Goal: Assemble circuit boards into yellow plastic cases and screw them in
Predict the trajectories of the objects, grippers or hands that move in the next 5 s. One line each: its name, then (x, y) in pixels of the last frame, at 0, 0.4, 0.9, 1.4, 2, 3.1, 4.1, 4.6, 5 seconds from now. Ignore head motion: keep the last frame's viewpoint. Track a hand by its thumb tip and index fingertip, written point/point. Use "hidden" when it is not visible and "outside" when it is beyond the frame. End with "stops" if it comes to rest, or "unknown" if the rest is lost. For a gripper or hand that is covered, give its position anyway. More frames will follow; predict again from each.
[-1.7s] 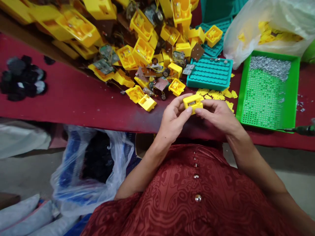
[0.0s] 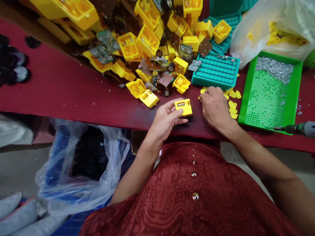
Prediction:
yellow plastic case: (184, 108) (188, 104) (193, 104) (195, 106) (197, 108) (196, 112) (212, 114) stops
small yellow battery cover: hidden (208, 103) (211, 106) (214, 109) (199, 106) hidden hidden hidden hidden
grey electric screwdriver: (306, 129) (306, 129) (306, 129) (306, 129) (306, 129) (306, 129) outside outside outside
left hand: (186, 110)/(184, 101) (194, 106)/(188, 95) (198, 106)/(192, 96) (197, 107)/(193, 97) (196, 112)/(195, 98) (199, 111)/(195, 105) (219, 117)/(210, 106) stops
right hand: (202, 99)/(199, 104) (209, 100)/(202, 98) (210, 109)/(202, 110) (215, 109)/(207, 105) (202, 104)/(202, 105) (194, 111)/(196, 107) unknown

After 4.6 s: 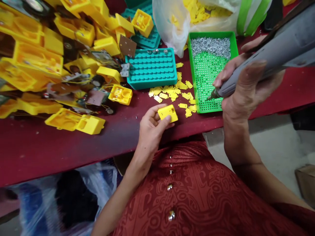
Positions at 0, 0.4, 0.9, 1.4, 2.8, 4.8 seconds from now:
yellow plastic case: (168, 114) (168, 114) (169, 115) (208, 127) (207, 126) (175, 124)
grey electric screwdriver: (271, 59) (263, 59) (262, 59) (262, 66) (264, 69) hidden
left hand: (173, 115)/(165, 106) (173, 115)/(166, 107) (176, 118)/(170, 108) (198, 129)/(210, 122) (197, 128)/(210, 121) (176, 124)/(174, 116)
right hand: (254, 62)/(239, 51) (246, 61)/(229, 52) (250, 57)/(237, 54) (249, 63)/(231, 61) (263, 56)/(243, 52) unknown

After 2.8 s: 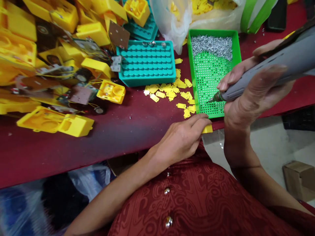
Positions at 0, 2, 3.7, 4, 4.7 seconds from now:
yellow plastic case: (207, 128) (173, 125) (142, 121) (80, 148) hidden
left hand: (196, 131)/(210, 124) (174, 126)/(172, 118) (134, 113)/(150, 111) (74, 149)/(111, 133) (55, 155)/(67, 151)

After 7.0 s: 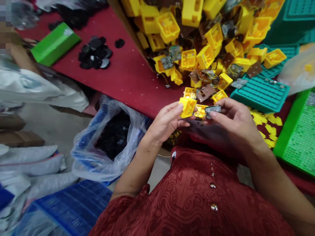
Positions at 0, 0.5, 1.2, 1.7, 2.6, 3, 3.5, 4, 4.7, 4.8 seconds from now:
yellow plastic case: (187, 108) (234, 125) (227, 127) (223, 115) (223, 120) (229, 126) (224, 140) (243, 141) stops
grey circuit board with wired buzzer: (213, 111) (252, 128) (245, 130) (236, 118) (232, 118) (238, 124) (236, 130) (260, 132) (253, 131) (253, 130)
left hand: (189, 104)/(192, 104) (242, 134)/(237, 117) (231, 137)/(229, 119) (230, 121)/(229, 107) (234, 121)/(223, 113) (233, 121)/(231, 125) (227, 132)/(228, 134) (248, 142)/(249, 134) (253, 145)/(247, 133) (254, 146)/(246, 133)
right hand: (206, 114)/(212, 112) (250, 129)/(253, 124) (242, 131)/(245, 125) (242, 120)/(243, 117) (237, 135)/(233, 135) (252, 133)/(246, 133) (251, 143)/(250, 144) (253, 147)/(251, 147) (246, 144)/(238, 147) (245, 144)/(238, 149)

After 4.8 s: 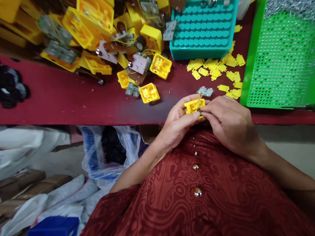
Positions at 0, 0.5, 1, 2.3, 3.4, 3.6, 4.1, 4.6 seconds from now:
yellow plastic case: (195, 108) (194, 103) (189, 100) (159, 113) (178, 110) (180, 110) (182, 105) (184, 104)
grey circuit board with wired buzzer: (205, 91) (205, 90) (194, 80) (166, 125) (179, 112) (180, 113) (183, 107) (186, 107)
left hand: (204, 112)/(201, 97) (208, 102)/(200, 94) (209, 101)/(195, 89) (149, 106)/(168, 98) (180, 121)/(180, 95) (185, 120)/(183, 95) (188, 116)/(183, 91) (193, 116)/(187, 89)
right hand: (203, 111)/(202, 118) (208, 105)/(198, 105) (222, 100)/(216, 94) (172, 125)/(163, 131) (186, 111)/(184, 111) (188, 108)/(182, 110) (192, 103)/(187, 106) (194, 101)/(186, 105)

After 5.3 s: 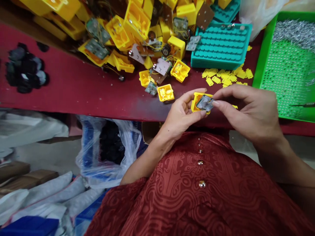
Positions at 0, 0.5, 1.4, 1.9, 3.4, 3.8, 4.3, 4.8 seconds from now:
yellow plastic case: (202, 103) (202, 102) (202, 102) (201, 104) (203, 105) (201, 105) (202, 105) (220, 103)
grey circuit board with wired buzzer: (205, 103) (207, 101) (209, 99) (208, 101) (205, 107) (201, 105) (202, 105) (220, 103)
left hand: (214, 113)/(205, 91) (214, 112)/(205, 89) (214, 110)/(208, 84) (208, 108)/(205, 85) (208, 116)/(208, 90) (207, 105)/(205, 92) (205, 103)/(204, 92) (229, 102)/(221, 93)
right hand: (214, 101)/(210, 102) (215, 100)/(211, 100) (214, 99)/(211, 98) (215, 100)/(212, 100) (212, 103)/(209, 106) (209, 103)/(203, 103) (215, 111)/(211, 105) unknown

